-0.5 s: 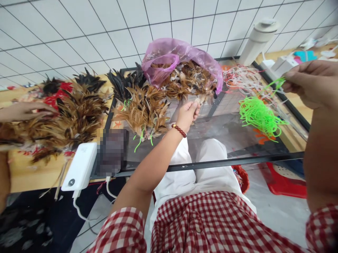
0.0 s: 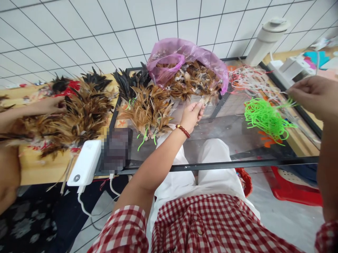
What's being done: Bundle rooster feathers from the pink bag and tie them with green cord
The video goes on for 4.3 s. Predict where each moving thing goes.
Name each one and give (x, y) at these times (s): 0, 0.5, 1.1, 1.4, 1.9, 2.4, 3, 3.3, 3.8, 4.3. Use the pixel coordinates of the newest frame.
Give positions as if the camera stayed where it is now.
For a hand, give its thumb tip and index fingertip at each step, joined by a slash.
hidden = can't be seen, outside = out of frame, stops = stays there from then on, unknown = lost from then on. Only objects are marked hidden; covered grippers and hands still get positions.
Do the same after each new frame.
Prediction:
brown feather bundle: (203, 100) (202, 99) (203, 100) (205, 104) (197, 107) (201, 105) (200, 107) (200, 108) (201, 108) (205, 111)
green cord piece: hidden hidden (213, 95) (208, 103) (204, 102) (206, 100) (204, 102) (205, 101) (220, 92) (220, 102)
left hand: (204, 100)/(203, 108) (204, 97)/(202, 106) (203, 99)/(202, 106) (207, 100)/(205, 107) (200, 94)/(199, 104) (203, 99)/(203, 105) (203, 100)/(203, 105) (200, 94)/(200, 103) (202, 96)/(201, 104) (213, 103)/(210, 111)

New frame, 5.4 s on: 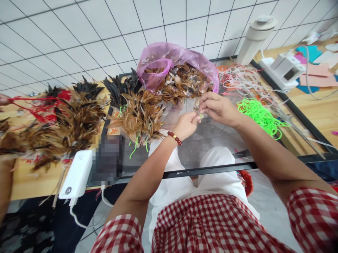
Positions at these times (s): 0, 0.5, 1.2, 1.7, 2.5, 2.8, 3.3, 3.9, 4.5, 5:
brown feather bundle: (198, 114) (193, 112) (199, 113) (186, 109) (199, 118) (196, 115) (191, 115) (193, 108) (192, 115) (193, 110)
green cord piece: (200, 117) (194, 111) (201, 117) (186, 105) (201, 116) (195, 107) (187, 107) (188, 108) stops
left hand: (198, 117)/(198, 123) (195, 106)/(192, 116) (202, 107)/(200, 119) (189, 102)/(192, 108) (201, 118)/(200, 124) (194, 111)/(195, 120) (197, 107)/(194, 114) (194, 107)/(193, 108) (190, 107)/(192, 106) (195, 106)/(195, 106)
right hand: (200, 111)/(199, 114) (196, 114)/(198, 117) (196, 108)/(198, 109) (193, 111)/(196, 114) (196, 113)/(198, 112) (199, 103)/(197, 105) (197, 112)/(198, 108) (194, 111)/(198, 109) (195, 105)/(193, 106) (195, 108)/(196, 110)

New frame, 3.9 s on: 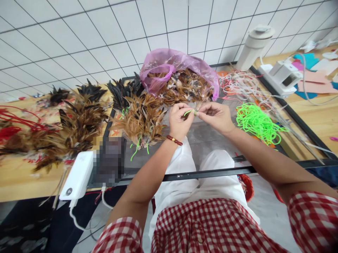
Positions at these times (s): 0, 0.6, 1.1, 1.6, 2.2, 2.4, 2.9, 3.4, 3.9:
brown feather bundle: (194, 112) (193, 119) (194, 113) (192, 105) (194, 103) (193, 105) (194, 109) (194, 108) (192, 107)
left hand: (195, 111)/(194, 112) (191, 111)/(193, 110) (196, 110)/(196, 110) (191, 109)/(191, 112) (189, 105)/(189, 111) (187, 104)/(187, 110) (193, 104)/(191, 112) (198, 112)/(193, 115) (197, 109)/(195, 114)
right hand: (195, 115)/(199, 113) (196, 110)/(195, 111) (196, 112)/(197, 114) (197, 116)/(200, 118) (201, 113)/(205, 117) (201, 114)/(205, 117) (201, 113)/(206, 116) (194, 115)/(200, 118) (196, 115)/(198, 113)

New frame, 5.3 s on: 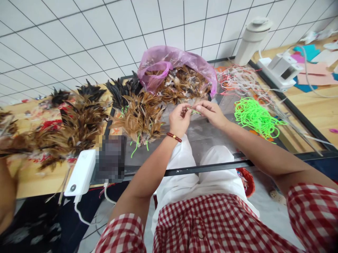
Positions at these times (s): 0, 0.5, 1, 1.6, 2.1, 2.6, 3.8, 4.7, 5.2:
brown feather bundle: (192, 106) (186, 97) (132, 128) (138, 127) (138, 127) hidden hidden hidden hidden
green cord piece: (193, 111) (197, 107) (131, 146) (135, 146) (138, 146) stops
brown feather bundle: hidden hidden hidden hidden hidden (175, 95) hidden (178, 89) (186, 96)
left hand: (190, 111)/(190, 107) (195, 98)/(192, 106) (133, 130)/(122, 121) (158, 142)/(156, 136) (194, 112)/(194, 110) (172, 102)/(174, 101) unknown
right hand: (195, 110)/(193, 111) (196, 109)/(197, 109) (190, 122)/(194, 121) (190, 121)/(195, 120) (194, 110)/(196, 111) (180, 100)/(182, 100) (195, 101)/(195, 95) (192, 102)/(191, 103) (191, 105)/(196, 107)

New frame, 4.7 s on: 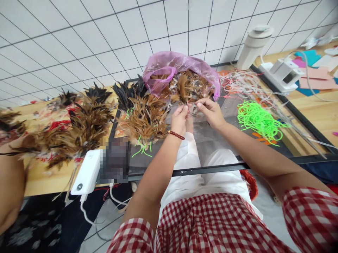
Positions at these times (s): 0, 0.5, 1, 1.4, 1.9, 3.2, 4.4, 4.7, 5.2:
brown feather bundle: (184, 91) (191, 98) (191, 97) (184, 93) (197, 91) (148, 125) (141, 127) stops
left hand: (189, 104)/(191, 106) (199, 110)/(197, 113) (197, 108)/(195, 114) (191, 102)/(189, 107) (198, 110)/(193, 112) (177, 134)/(176, 126) (197, 109)/(192, 112) (196, 109)/(191, 111) (196, 110)/(190, 110)
right hand: (197, 104)/(196, 104) (196, 107)/(200, 108) (196, 107)/(200, 109) (191, 113)/(193, 112) (198, 103)/(202, 109) (198, 105)/(200, 109) (198, 103)/(199, 107) (193, 110)/(197, 111) (193, 111)/(196, 110)

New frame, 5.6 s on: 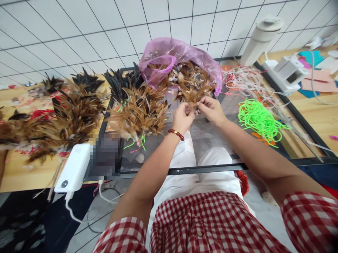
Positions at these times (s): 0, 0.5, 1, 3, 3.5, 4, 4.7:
brown feather bundle: (192, 98) (193, 97) (192, 97) (196, 96) (153, 110) (141, 121) (138, 122)
left hand: (195, 112)/(193, 108) (192, 108)/(191, 107) (193, 112)/(191, 110) (199, 110)/(194, 112) (167, 123)/(163, 125) (148, 143)/(145, 135) (182, 100)/(187, 97)
right hand: (194, 103)/(201, 107) (194, 104)/(200, 107) (193, 105)/(197, 106) (195, 107)/(199, 109) (200, 100)/(201, 100) (198, 101)/(200, 101) (192, 109)/(192, 108)

